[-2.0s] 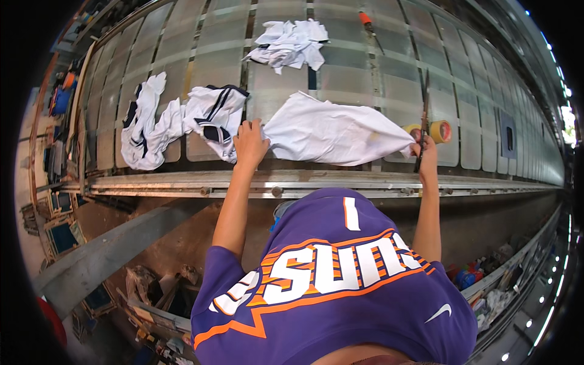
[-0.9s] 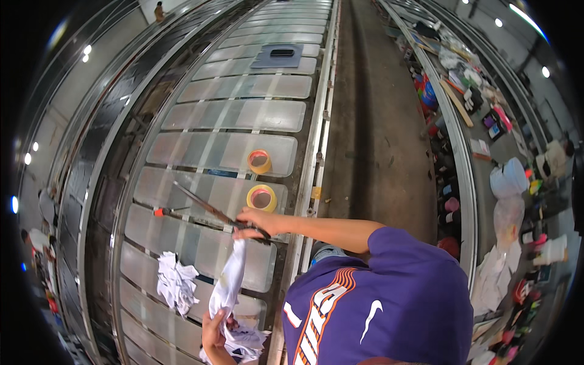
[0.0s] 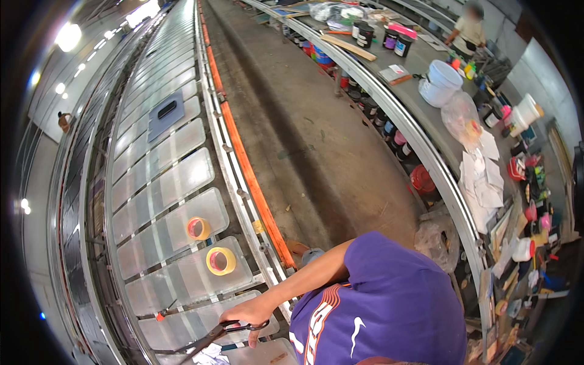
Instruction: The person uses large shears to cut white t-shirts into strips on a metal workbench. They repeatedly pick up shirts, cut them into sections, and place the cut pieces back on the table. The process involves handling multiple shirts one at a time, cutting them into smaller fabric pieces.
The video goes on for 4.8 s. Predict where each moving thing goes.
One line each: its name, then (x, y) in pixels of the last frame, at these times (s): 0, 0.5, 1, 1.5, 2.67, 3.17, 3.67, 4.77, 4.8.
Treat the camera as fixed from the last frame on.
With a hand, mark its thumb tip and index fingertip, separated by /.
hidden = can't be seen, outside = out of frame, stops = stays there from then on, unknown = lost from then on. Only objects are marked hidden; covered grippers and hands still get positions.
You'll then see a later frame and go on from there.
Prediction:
large black-handled shears: (212, 337) (215, 342) (238, 345) (221, 364) (225, 347) (197, 330) (169, 302) (225, 362) (226, 361)
plain white fabric section: outside outside outside (173, 364) (211, 361) (219, 360) (208, 364) outside outside
left hand: outside/(211, 357) outside outside outside (196, 361)/(199, 361) (211, 359)/(212, 356) outside outside outside
right hand: (259, 347)/(224, 328) (258, 360)/(227, 343) (279, 352)/(256, 347) outside (252, 355)/(244, 345) (224, 356)/(218, 344) (199, 332)/(188, 316) outside/(252, 360) outside/(253, 359)

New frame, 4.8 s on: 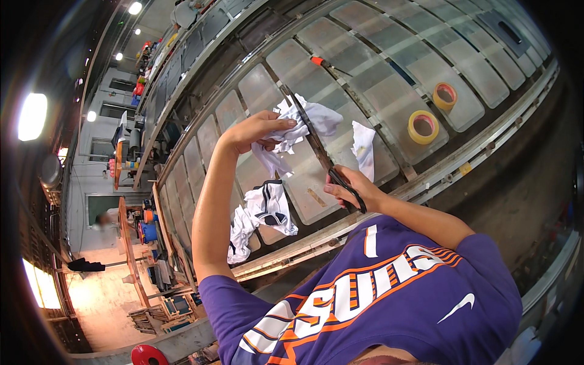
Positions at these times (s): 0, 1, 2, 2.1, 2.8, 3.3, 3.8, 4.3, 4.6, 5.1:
large black-handled shears: (321, 155) (384, 98) (326, 152) (326, 154) (432, 167) (430, 177) (434, 176) (437, 180) (439, 182) (429, 177)
plain white fabric section: (292, 128) (323, 141) (306, 123) (308, 125) (361, 135) (354, 132) (315, 128) hidden hidden hidden
bunch of white fabric scraps: (285, 120) (285, 120) (285, 120) (285, 120) (285, 120) (285, 120) (285, 120) (292, 125) (296, 133) (299, 130)
left hand: (294, 123)/(287, 135) (301, 152)/(304, 158) (299, 118)/(299, 126) (298, 120)/(297, 129) (374, 155)/(358, 128) (348, 143)/(339, 135) (315, 131)/(305, 129) (307, 117)/(297, 100) (297, 129)/(288, 119) (309, 127)/(298, 106)
right hand: (325, 188)/(331, 185) (357, 131)/(366, 116) (326, 181)/(333, 177) (328, 184)/(335, 181) (415, 186)/(427, 191) (417, 195)/(428, 203) (428, 195)/(431, 197) (431, 198)/(436, 200) (433, 201)/(438, 202) (424, 196)/(430, 196)

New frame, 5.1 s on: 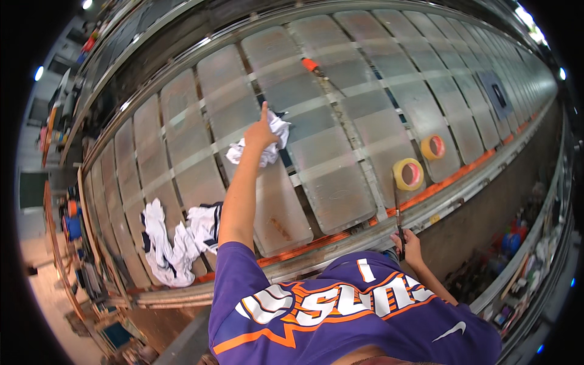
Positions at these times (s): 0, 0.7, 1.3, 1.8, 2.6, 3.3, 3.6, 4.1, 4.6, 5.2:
large black-handled shears: (398, 217) (396, 234) (401, 245) (404, 234) (402, 250) (408, 216) (379, 208) (320, 223) (314, 229) (385, 143)
bunch of white fabric scraps: (262, 141) (294, 109) (312, 126) (314, 135) (339, 120) (315, 141) stops
white shirt piece with navy collar: (206, 226) (206, 226) (206, 226) (206, 226) (206, 226) (206, 226) (220, 232) (224, 230) (288, 251) (320, 183)
left hand: (274, 140)/(265, 111) (289, 88)/(288, 86) (300, 114)/(296, 110) (323, 127)/(293, 110) (325, 83)/(322, 82) (240, 236)/(234, 233) (217, 241)/(214, 242) (217, 239)/(213, 234) (260, 227)/(256, 229) (280, 208)/(308, 138)
right hand: (392, 236)/(395, 234) (388, 248)/(395, 250) (394, 256)/(401, 252) (396, 254)/(402, 251) (395, 256)/(402, 252) (400, 244)/(402, 227) (372, 236)/(371, 220) (325, 259)/(325, 238) (315, 280)/(312, 237) (340, 209)/(352, 161)

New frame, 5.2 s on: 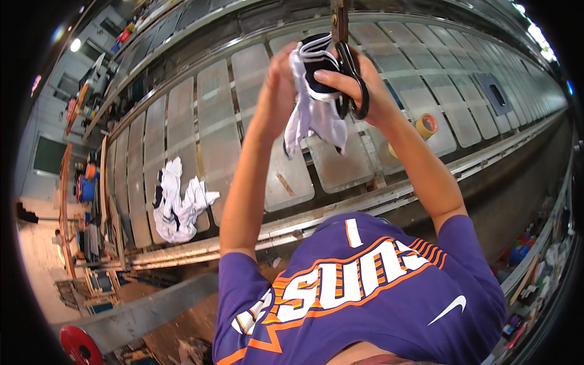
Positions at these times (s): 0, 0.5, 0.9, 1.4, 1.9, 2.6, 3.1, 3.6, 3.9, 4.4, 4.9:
large black-handled shears: (340, 41) (411, 98) (399, 141) (344, 138) (338, 122) (330, 128) (333, 121) (323, 130) (324, 133) (321, 133) (325, 125)
white shirt piece with navy collar: (315, 96) (348, 124) (296, 134) (327, 41) (334, 84) (314, 102) (300, 75) (320, 68) (319, 59) (328, 57) (317, 83)
left hand: (283, 73)/(307, 61) (308, 143)/(314, 141) (288, 129)/(279, 129) (312, 32)/(310, 33) (323, 74)/(331, 72) (316, 94)/(319, 92) (300, 71)/(304, 67) (324, 67)/(316, 59) (317, 59)/(315, 51) (314, 62)/(308, 43) (314, 77)/(303, 58)
right hand: (319, 76)/(328, 60) (393, 109)/(397, 104) (386, 159)/(385, 156) (339, 190)/(338, 160) (333, 155)/(324, 145) (326, 153)/(322, 152) (325, 154)/(328, 148) (318, 163)/(315, 153) (320, 169)/(316, 154) (319, 171)/(312, 154) (323, 152)/(322, 150)

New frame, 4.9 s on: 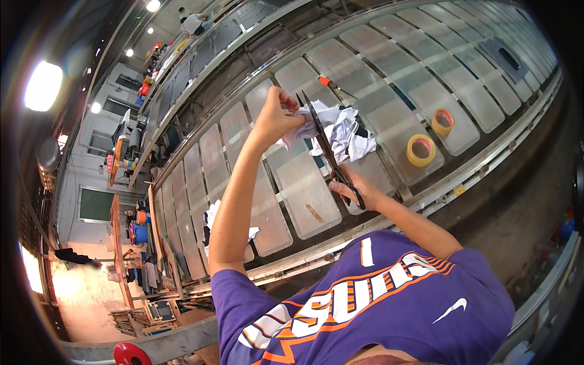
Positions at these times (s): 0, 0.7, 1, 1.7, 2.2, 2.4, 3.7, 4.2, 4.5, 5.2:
large black-handled shears: (329, 157) (334, 174) (335, 173) (395, 173) (406, 186) (388, 175) (185, 137) (173, 72) (321, 164) (363, 201)
white shirt piece with navy collar: (306, 123) (305, 149) (309, 164) (324, 127) hidden hidden hidden hidden hidden hidden
white polo shirt with badge: (214, 224) (214, 224) (214, 224) (214, 224) (214, 224) (191, 249) (198, 230) (159, 203) (217, 246) (257, 234)
left hand: (303, 117)/(288, 101) (309, 140)/(299, 131) (317, 158)/(308, 145) (324, 124)/(312, 120) (261, 230)/(253, 225) (246, 246)/(240, 240) (124, 234)/(127, 227) (143, 274)/(143, 272) (256, 277)/(251, 279) (307, 285)/(303, 288)
right hand: (330, 185)/(333, 180) (334, 195)/(342, 196) (338, 201)/(342, 195) (390, 192)/(389, 192) (404, 205)/(407, 203) (392, 204)/(394, 200) (190, 155)/(192, 150) (174, 103)/(179, 91) (328, 188)/(325, 177) (378, 224)/(376, 214)

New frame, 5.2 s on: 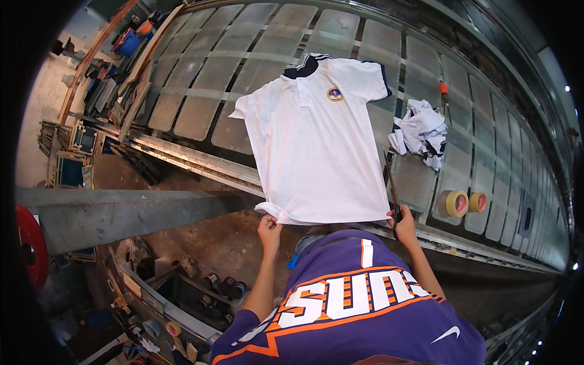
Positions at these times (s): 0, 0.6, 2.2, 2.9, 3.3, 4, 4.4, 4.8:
large black-handled shears: (394, 193) (386, 200) (330, 102) (381, 151) (402, 142) (306, 191) (299, 194) (293, 189)
white polo shirt with badge: (315, 141) (316, 146) (302, 137) (345, 141) (338, 133) (340, 132) (334, 137) (333, 142)
left hand: (281, 221)/(276, 221) (272, 212)/(259, 210) (305, 190)/(307, 184) (298, 157)/(297, 167) (282, 172)/(261, 171) (281, 145)/(280, 148) (278, 163)/(280, 167) (281, 172)/(283, 178)
right hand: (389, 221)/(394, 212) (384, 223)/(391, 215) (315, 84)/(308, 86) (372, 151)/(367, 158) (394, 177)/(386, 160) (317, 225)/(307, 213) (303, 221)/(307, 215) (303, 217)/(307, 214)

